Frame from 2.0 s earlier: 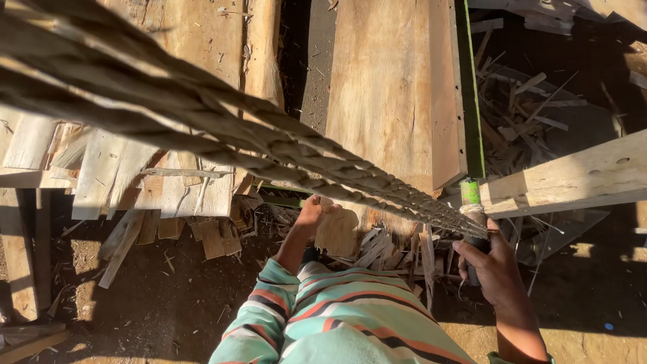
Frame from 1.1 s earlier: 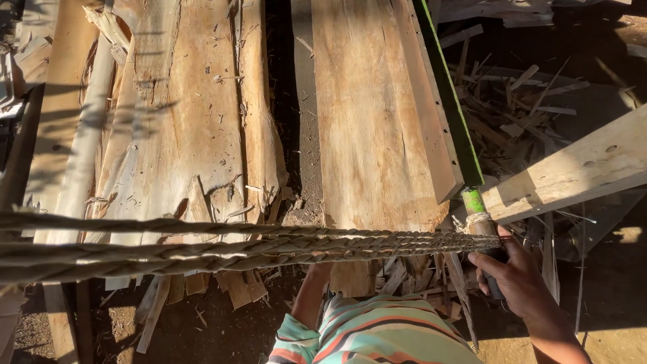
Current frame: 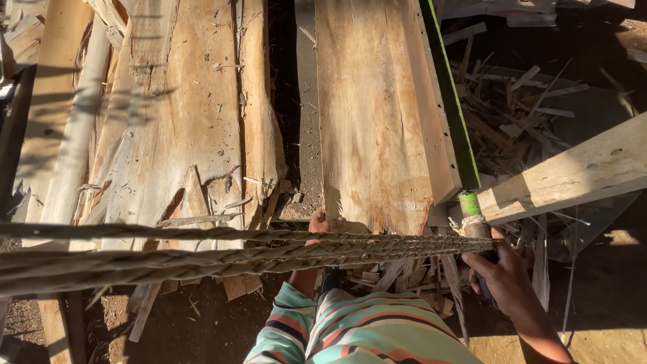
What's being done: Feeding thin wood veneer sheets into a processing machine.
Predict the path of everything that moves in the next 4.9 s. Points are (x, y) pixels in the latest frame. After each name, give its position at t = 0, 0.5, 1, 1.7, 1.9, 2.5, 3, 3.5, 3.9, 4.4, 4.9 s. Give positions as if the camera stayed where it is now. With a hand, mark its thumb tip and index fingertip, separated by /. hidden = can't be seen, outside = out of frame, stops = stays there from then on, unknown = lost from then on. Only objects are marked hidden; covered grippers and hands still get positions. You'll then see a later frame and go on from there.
wide veneer sheet with a notched end: (369, 101) (371, 108) (362, 108) (352, 108) (354, 109) (358, 112) (357, 88) (345, 99) (273, 85) (238, 167) (239, 182)
green cutter lever with blade and black handle: (442, 106) (442, 114) (424, 115) (404, 119) (410, 123) (436, 116) (439, 108) (451, 112) (451, 120) (451, 120) (453, 125)
left hand: (338, 220)/(335, 211) (337, 217)/(330, 203) (339, 219)/(326, 207) (333, 206)/(323, 192) (333, 205)/(323, 190) (324, 202)/(310, 195) (327, 166)/(332, 170) (309, 164)/(310, 150) (316, 158)/(309, 151) (312, 180)/(312, 183) (315, 202)/(316, 207)
right hand: (465, 252)/(471, 232) (459, 260)/(460, 247) (446, 258)/(445, 250) (443, 257)/(451, 241) (442, 265)/(447, 257) (454, 257)/(457, 246) (453, 252)/(456, 247) (469, 252)/(468, 245) (469, 255)/(466, 249) (467, 252)/(463, 246) (469, 252)/(475, 239)

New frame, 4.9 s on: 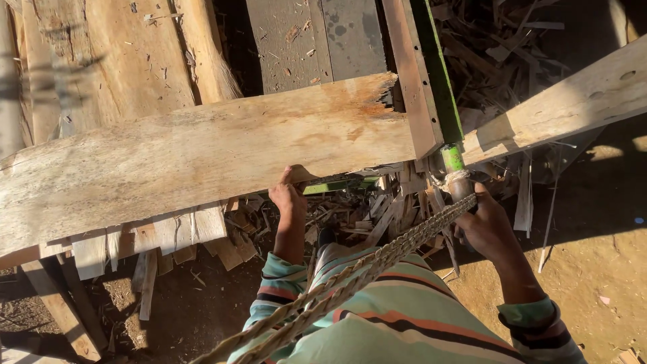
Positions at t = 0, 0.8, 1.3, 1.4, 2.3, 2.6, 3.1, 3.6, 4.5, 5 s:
wide veneer sheet with a notched end: (197, 157) (219, 216) (204, 192) (207, 183) (206, 204) (223, 199) (224, 199) (187, 194) (181, 207) (117, 201)
green cutter lever with blade and black handle: (425, 66) (449, 72) (423, 82) (431, 83) (430, 40) stops
left hand: (287, 166)/(290, 170) (313, 213)/(318, 214) (321, 221)/(319, 215) (318, 218)/(317, 218) (300, 246)/(292, 238) (295, 243)/(289, 234) (284, 240)/(275, 232) (272, 227)/(261, 222) (273, 235)/(266, 229) (146, 278)/(143, 269)
right hand: (451, 204)/(458, 189) (472, 203)/(482, 180) (432, 213)/(444, 199) (443, 203)/(453, 195) (405, 203)/(400, 198) (393, 192)/(401, 189) (394, 197)/(393, 183) (405, 215)/(406, 193) (404, 210)/(407, 193) (327, 205)/(321, 192)

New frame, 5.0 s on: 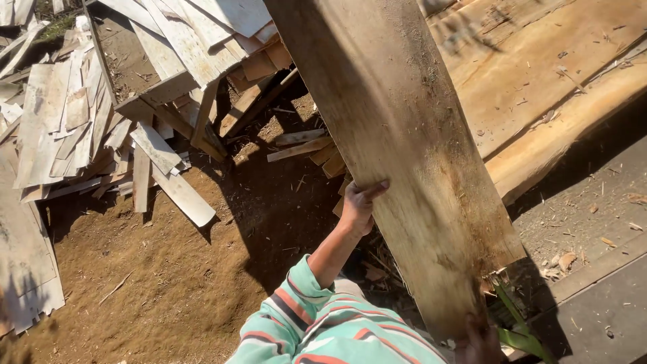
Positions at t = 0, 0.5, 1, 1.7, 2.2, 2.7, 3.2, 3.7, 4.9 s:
wide veneer sheet with a notched end: (394, 126) (243, 15) (243, 15) (243, 15) (243, 15) (243, 15) (243, 15) (243, 15) hidden
narrow tapered veneer strip: hidden hidden outside outside outside outside outside outside (523, 11)
large ragged veneer sheet with a forked end: (536, 66) (536, 66) (536, 66) (536, 66) (536, 66) (474, 71) (484, 69) (473, 94) (472, 89)
left hand: (384, 181)/(382, 173) (287, 137)/(288, 137) (398, 182)/(403, 164) (409, 174)/(409, 152) (403, 171)/(402, 164) (336, 133)/(327, 126) (332, 138)/(325, 129) (396, 144)/(394, 141) (470, 126)/(469, 130)
right hand: (467, 314)/(472, 302) (330, 165)/(331, 158) (399, 234)/(399, 230) (418, 192)/(436, 176) (408, 195)/(419, 197) outside (456, 209)/(479, 212) (459, 185)/(479, 177) (455, 210)/(472, 208)

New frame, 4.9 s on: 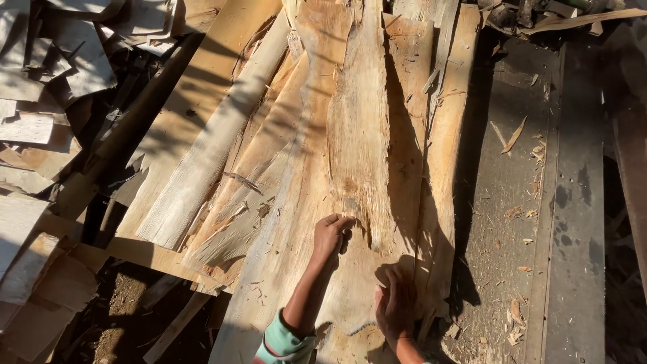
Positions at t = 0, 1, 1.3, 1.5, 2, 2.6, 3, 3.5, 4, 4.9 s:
green cutter lever with blade and black handle: (632, 172) (632, 172) (632, 172) (632, 172) (632, 172) outside outside outside outside outside
narrow tapered veneer strip: (360, 131) (486, 295) (420, 280) (422, 287) (414, 279) (421, 267) (418, 224) (410, 224) (461, 266) (534, 308)
left hand: (350, 219)/(352, 225) (361, 361)/(358, 346) (334, 345)/(328, 329) outside (373, 313)/(384, 312) (399, 297)/(402, 294) (398, 241)/(404, 242) (400, 242)/(404, 244) (480, 296)/(477, 292) outside
right hand: (380, 291)/(392, 277) (438, 363)/(437, 340) outside outside outside outside outside outside outside outside

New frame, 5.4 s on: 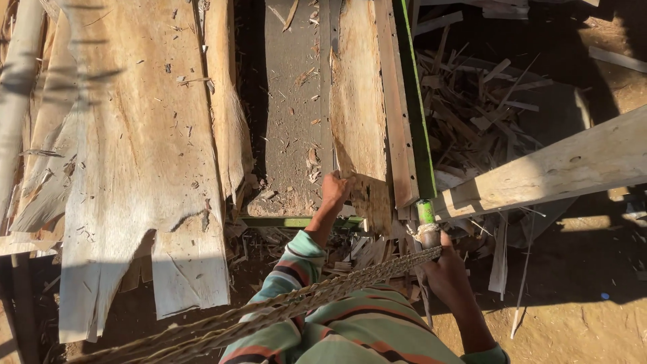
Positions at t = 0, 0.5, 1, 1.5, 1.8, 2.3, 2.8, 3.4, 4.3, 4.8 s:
green cutter lever with blade and black handle: (406, 106) (404, 106) (395, 110) (407, 117) (408, 122) (410, 112) (410, 112) (410, 112) (405, 96) (394, 104)
narrow tapered veneer strip: (360, 111) (358, 108) (354, 105) (304, 124) (303, 124) (305, 134) (297, 124) (291, 133) (346, 121) (360, 105)
long thin veneer sliver: hidden hidden hidden (365, 194) (373, 175) (461, 192) (440, 200) (393, 227) (375, 234) (375, 234)
left hand: (353, 178)/(347, 174) (354, 166)/(346, 161) (349, 167)/(345, 161) (305, 195)/(285, 182) (354, 221)/(351, 201) (372, 242)/(371, 235) (344, 201)/(317, 181) (328, 226)/(308, 192) (330, 193)/(321, 167) (338, 175)/(336, 153)
right hand: (421, 252)/(434, 231) (422, 252)/(432, 233) (401, 254)/(410, 244) (413, 254)/(423, 239) (411, 249)/(423, 241) (389, 240)/(374, 237) (372, 274)/(372, 263) (397, 271)/(394, 262) (410, 256)/(425, 232) (410, 255)/(420, 234)

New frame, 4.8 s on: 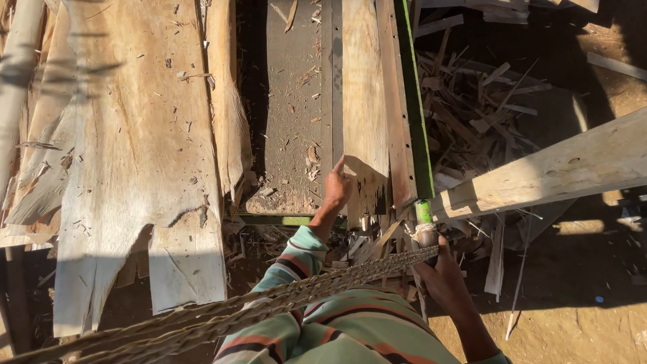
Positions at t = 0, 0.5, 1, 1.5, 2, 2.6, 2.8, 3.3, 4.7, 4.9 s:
green cutter lever with blade and black handle: (406, 111) (398, 112) (402, 109) (408, 107) (416, 111) (430, 128) stops
narrow tapered veneer strip: (365, 106) (365, 103) (367, 105) (360, 108) (339, 123) (338, 157) (325, 157) (299, 160) (323, 183) (327, 182)
ragged veneer edge offcut: hidden hidden hidden hidden (369, 130) (368, 169) (354, 192) (394, 202) (376, 167) (382, 168)
left hand: (343, 178)/(341, 155) (350, 178)/(345, 152) (366, 136)/(355, 132) (359, 141)/(354, 140) (333, 181)/(331, 163) (312, 225)/(313, 204) (299, 228)/(299, 213) (251, 254)/(253, 233) (262, 280)/(270, 252) (269, 276)/(274, 249)
right hand: (418, 261)/(428, 240) (406, 259)/(421, 241) (418, 262)/(435, 241) (424, 268)/(440, 243) (423, 262)/(429, 248) (363, 216)/(354, 214) (355, 217)/(351, 217) (393, 225)/(398, 224) (363, 168)/(366, 172) (369, 168)/(369, 175)

